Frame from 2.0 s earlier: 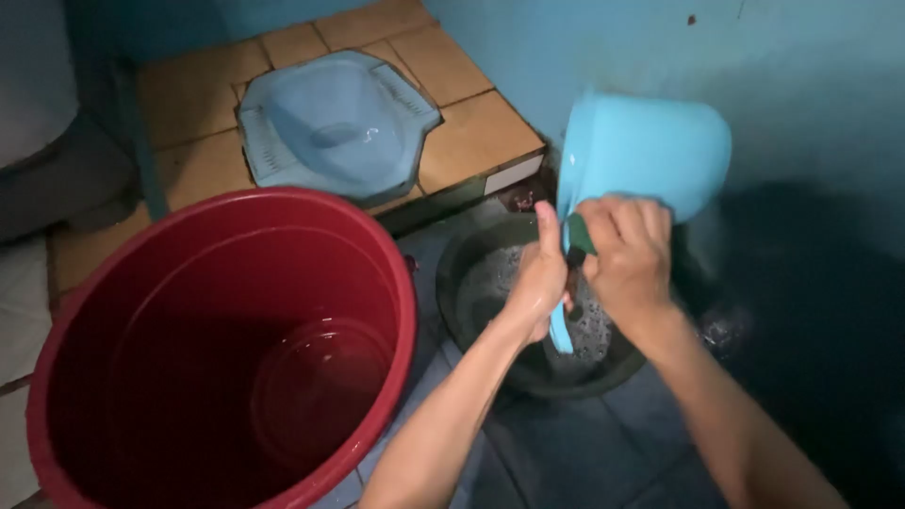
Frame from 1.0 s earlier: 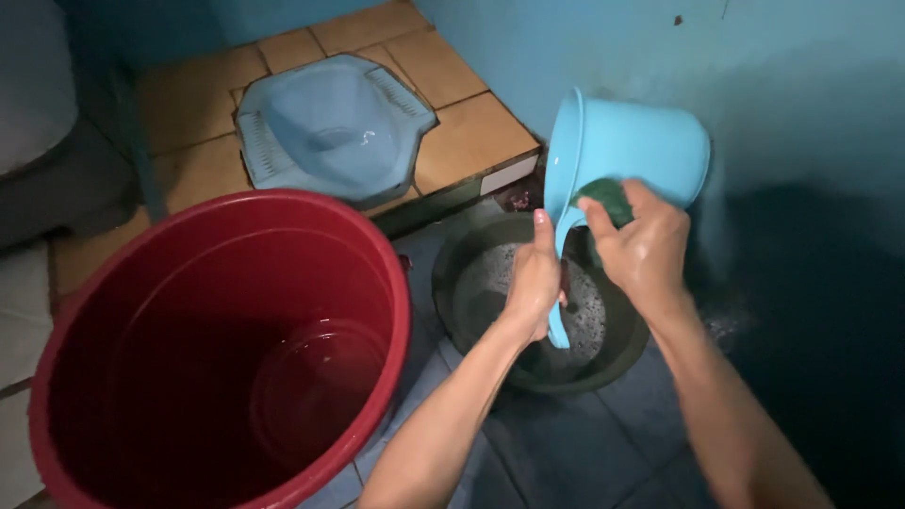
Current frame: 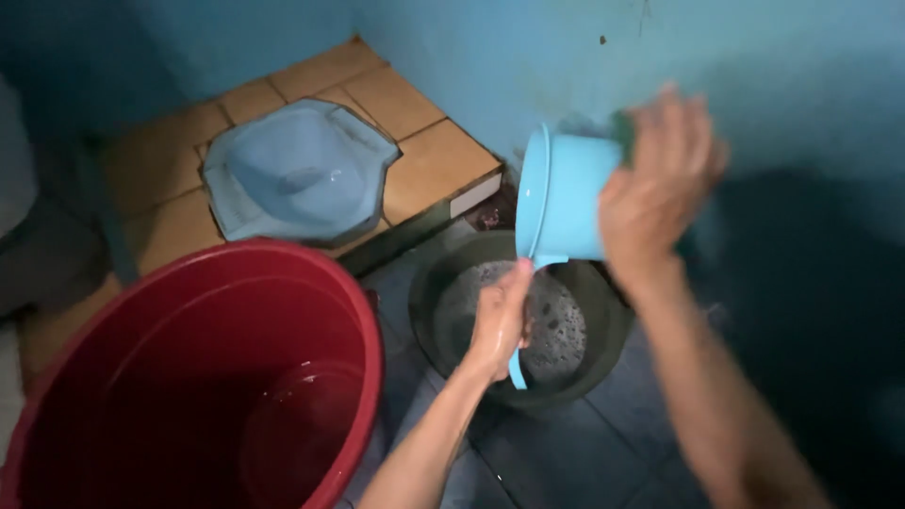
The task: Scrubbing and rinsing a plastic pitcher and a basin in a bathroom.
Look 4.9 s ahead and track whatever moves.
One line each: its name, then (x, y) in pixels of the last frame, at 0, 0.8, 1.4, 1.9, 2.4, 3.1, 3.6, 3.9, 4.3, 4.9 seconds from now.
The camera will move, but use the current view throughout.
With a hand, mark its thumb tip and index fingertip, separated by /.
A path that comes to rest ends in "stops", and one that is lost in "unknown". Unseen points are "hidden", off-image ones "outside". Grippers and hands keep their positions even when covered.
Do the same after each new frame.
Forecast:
light blue plastic dipper pitcher: (577, 198) (560, 206) (558, 253) (547, 269) (523, 263) (529, 256) (605, 235) (565, 248) (558, 247) (549, 254)
green scouring sponge: (624, 134) (574, 211) (578, 251) (582, 285) (535, 229) hidden hidden hidden (637, 196) (607, 211)
left hand: (523, 263)/(543, 280) (521, 321)/(529, 300) (502, 309)/(514, 276) (527, 336)/(526, 311) (518, 326)/(506, 302) (521, 314)/(502, 291) (548, 306)/(536, 301) (540, 302)/(511, 290) (531, 311)/(512, 300) (530, 310)/(506, 294)
right hand: (609, 162)/(619, 129) (586, 218)/(598, 155) (619, 207)/(600, 179) (637, 304)/(583, 259) (524, 266)/(519, 204) (530, 196)/(539, 157) (507, 267)/(507, 233) (608, 168)/(592, 160) (619, 202)/(625, 193) (568, 209)/(588, 201)

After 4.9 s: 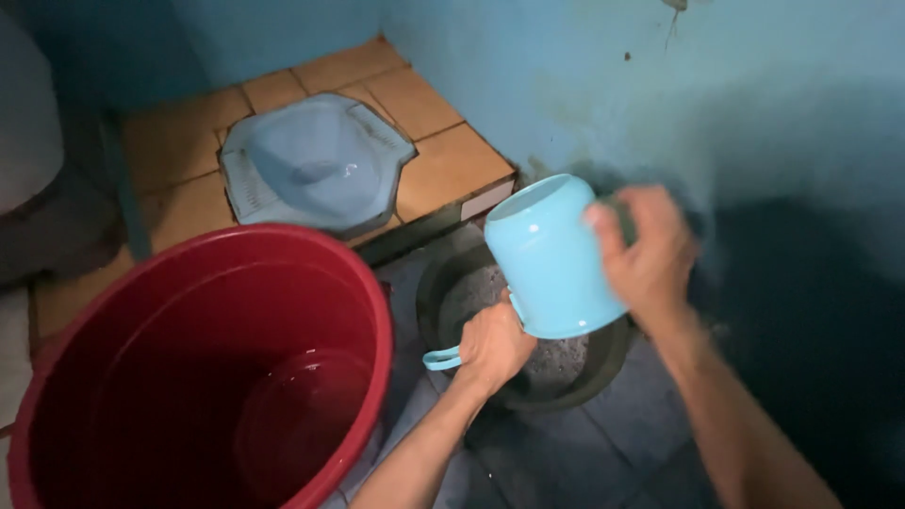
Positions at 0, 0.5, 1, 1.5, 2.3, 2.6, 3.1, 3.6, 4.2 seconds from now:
light blue plastic dipper pitcher: (557, 260) (573, 210) (542, 182) (543, 184) (545, 165) (547, 172) (553, 174) (553, 173) (577, 178)
green scouring sponge: (621, 219) (545, 309) (559, 261) (580, 262) (614, 246) (578, 251) (631, 222) (579, 250) (604, 248)
left hand: (536, 314)/(511, 297) (523, 307)/(498, 255) (550, 298)/(507, 240) (566, 304)/(536, 239) (562, 297)/(519, 227) (559, 302)/(518, 230) (556, 309)/(519, 230) (555, 304)/(522, 228) (572, 314)/(543, 238)
right hand: (583, 215)/(603, 209) (558, 318)/(543, 288) (566, 270)/(563, 245) (563, 263)/(574, 252) (587, 252)/(593, 250) (568, 248)/(582, 240) (604, 221)/(621, 220) (569, 248)/(580, 234) (581, 236)/(599, 234)

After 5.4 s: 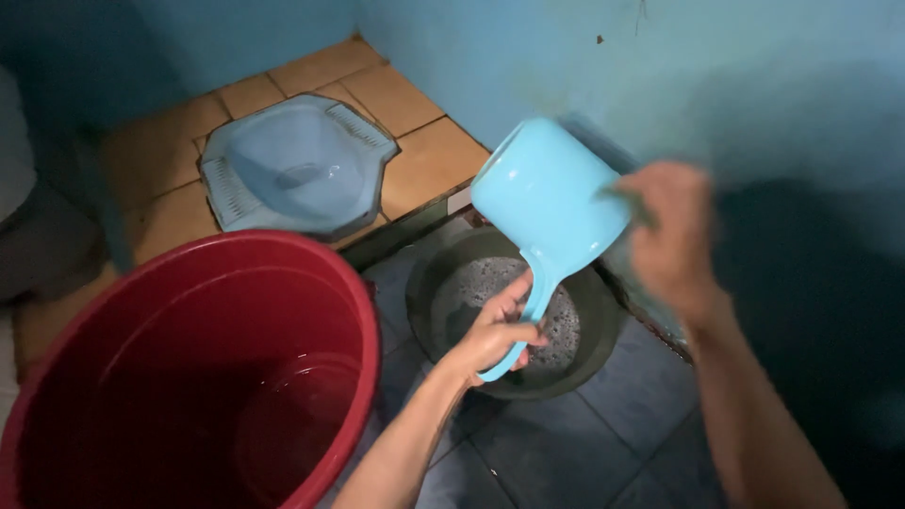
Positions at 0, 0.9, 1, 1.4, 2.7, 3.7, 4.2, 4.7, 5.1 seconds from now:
light blue plastic dipper pitcher: (552, 201) (519, 217) (520, 231) (540, 206) (572, 252) (572, 272) (517, 209) (515, 190) (533, 215)
green scouring sponge: (631, 205) (548, 315) (577, 281) (531, 327) hidden (525, 169) (586, 182) (535, 204) (586, 156)
left hand: (539, 341)/(544, 267) (527, 313)/(517, 305) (523, 321)/(507, 320) (534, 316)/(521, 317) (531, 335)/(535, 318) (554, 329)/(514, 345) (510, 248)/(510, 248) (520, 265)/(523, 279) (531, 275)/(543, 290)
right hand: (643, 209)/(613, 191) (550, 275)/(557, 279) (586, 249)/(588, 246) (531, 319)/(521, 317) (669, 283)/(643, 294) (550, 203)/(531, 168) (598, 189)/(583, 159) (526, 229)/(520, 182) (543, 160)/(561, 145)

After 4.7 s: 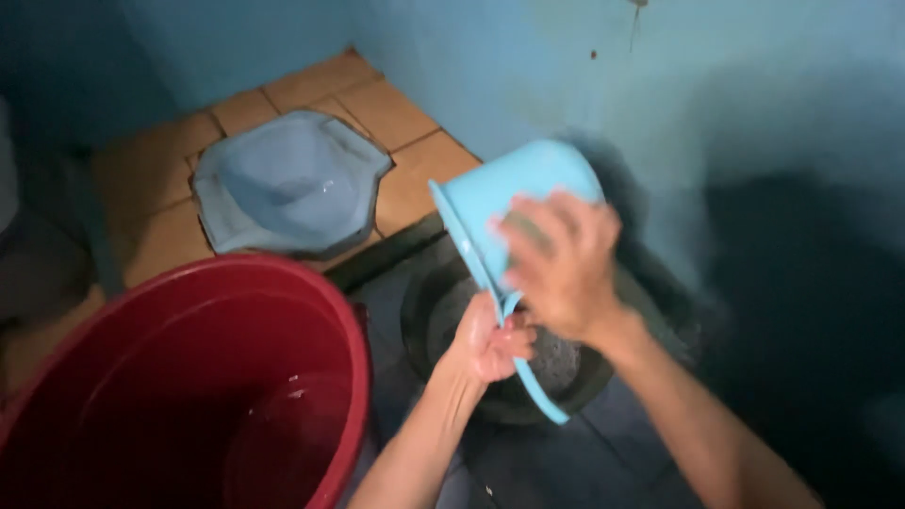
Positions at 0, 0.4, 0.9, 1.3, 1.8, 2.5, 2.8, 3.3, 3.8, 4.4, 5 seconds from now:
light blue plastic dipper pitcher: (509, 212) (527, 238) (520, 237) (550, 243) (522, 274) (542, 265) (534, 271) (543, 274) (545, 279) (540, 275) (537, 292)
green scouring sponge: (527, 232) (580, 182) (652, 242) hidden hidden hidden hidden (522, 242) hidden hidden hidden
left hand: (515, 288)/(517, 303) (526, 299)/(538, 315) (545, 300)/(539, 307) (554, 330)/(538, 298) (530, 347)/(544, 313) (511, 300)/(515, 343) (517, 315)/(513, 346) (527, 326)/(526, 352) (525, 327)/(523, 351) (531, 330)/(523, 360) (532, 356)/(539, 355)
right hand: (518, 258)/(512, 209) (535, 186)/(554, 169) (690, 229)/(643, 219) (601, 188)/(523, 200) (525, 279)/(529, 254) (530, 291)/(535, 284) (513, 304)/(516, 293) (517, 256)/(518, 265) (515, 279)/(518, 283) (506, 256)/(508, 247) (548, 275)/(543, 271)

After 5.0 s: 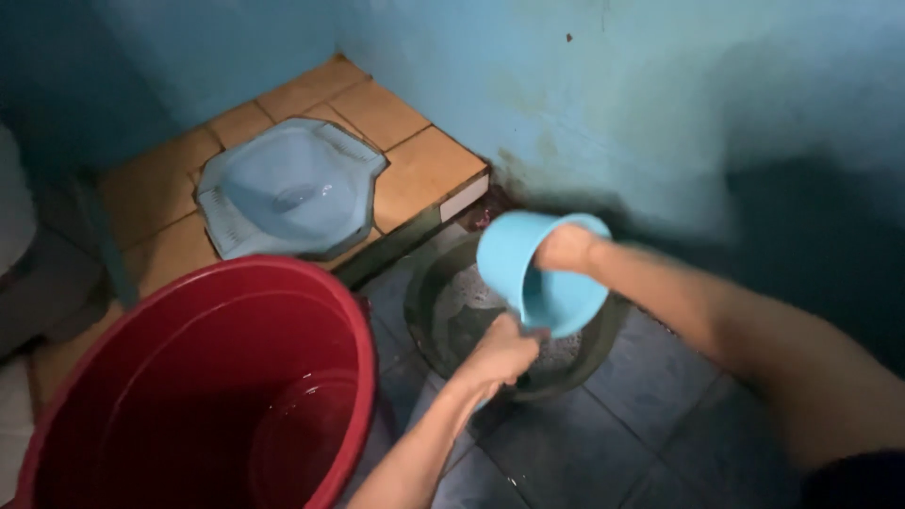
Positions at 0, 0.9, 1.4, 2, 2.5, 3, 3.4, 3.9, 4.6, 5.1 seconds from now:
light blue plastic dipper pitcher: (537, 271) (518, 230) (522, 262) (528, 237) (516, 232) (496, 223) (511, 218) (520, 225) (510, 235) (510, 238)
green scouring sponge: hidden hidden hidden hidden hidden (530, 274) (575, 203) (534, 143) (594, 231) (579, 223)
left hand: (538, 334)/(545, 333) (527, 322)/(533, 311) (533, 329)/(527, 331) (540, 309)/(512, 315) (527, 299)/(499, 309) (525, 304)/(509, 304) (547, 280)/(536, 294) (521, 267)/(512, 303) (511, 286)/(521, 312) (514, 291)/(515, 285)
right hand: (551, 258)/(546, 254) (503, 200)/(495, 195) (532, 308)/(536, 298) (505, 275)/(492, 274) (500, 272)/(508, 276) (523, 260)/(530, 238) (577, 199)/(590, 191) (533, 144)/(545, 136) (588, 240)/(597, 226) (574, 231)/(587, 225)

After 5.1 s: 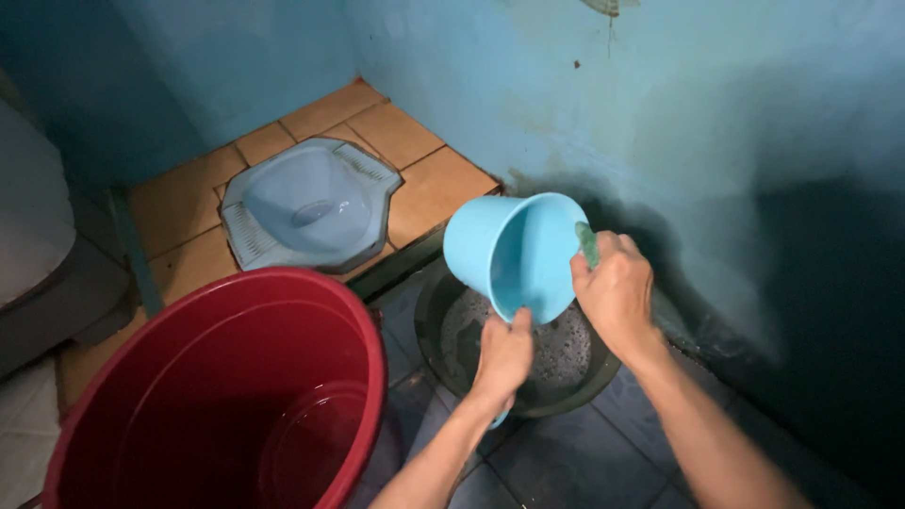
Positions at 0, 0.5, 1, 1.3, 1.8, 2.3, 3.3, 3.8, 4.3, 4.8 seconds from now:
light blue plastic dipper pitcher: (519, 257) (522, 263) (527, 265) (543, 274) (549, 278) (543, 272) (512, 247) (594, 322) (584, 288) (515, 247)
green scouring sponge: (587, 245) (589, 218) (584, 222) (576, 213) (574, 241) (605, 252) (551, 294) (560, 270) (552, 230) (615, 293)
left hand: (522, 310)/(523, 304) (524, 315)/(531, 326) (523, 316)/(533, 343) (529, 326)/(535, 349) (528, 324)/(528, 356) (527, 320)/(532, 347) (515, 300)/(527, 319) (561, 363)/(544, 377) (564, 335)/(551, 358) (448, 274)/(527, 308)
right hand: (582, 252)/(595, 246) (582, 229)/(599, 221) (580, 233)/(584, 200) (586, 225)/(579, 199) (569, 225)/(564, 217) (609, 237)/(613, 231) (561, 275)/(554, 297) (561, 280)/(575, 259) (549, 259)/(580, 233) (614, 252)/(610, 285)

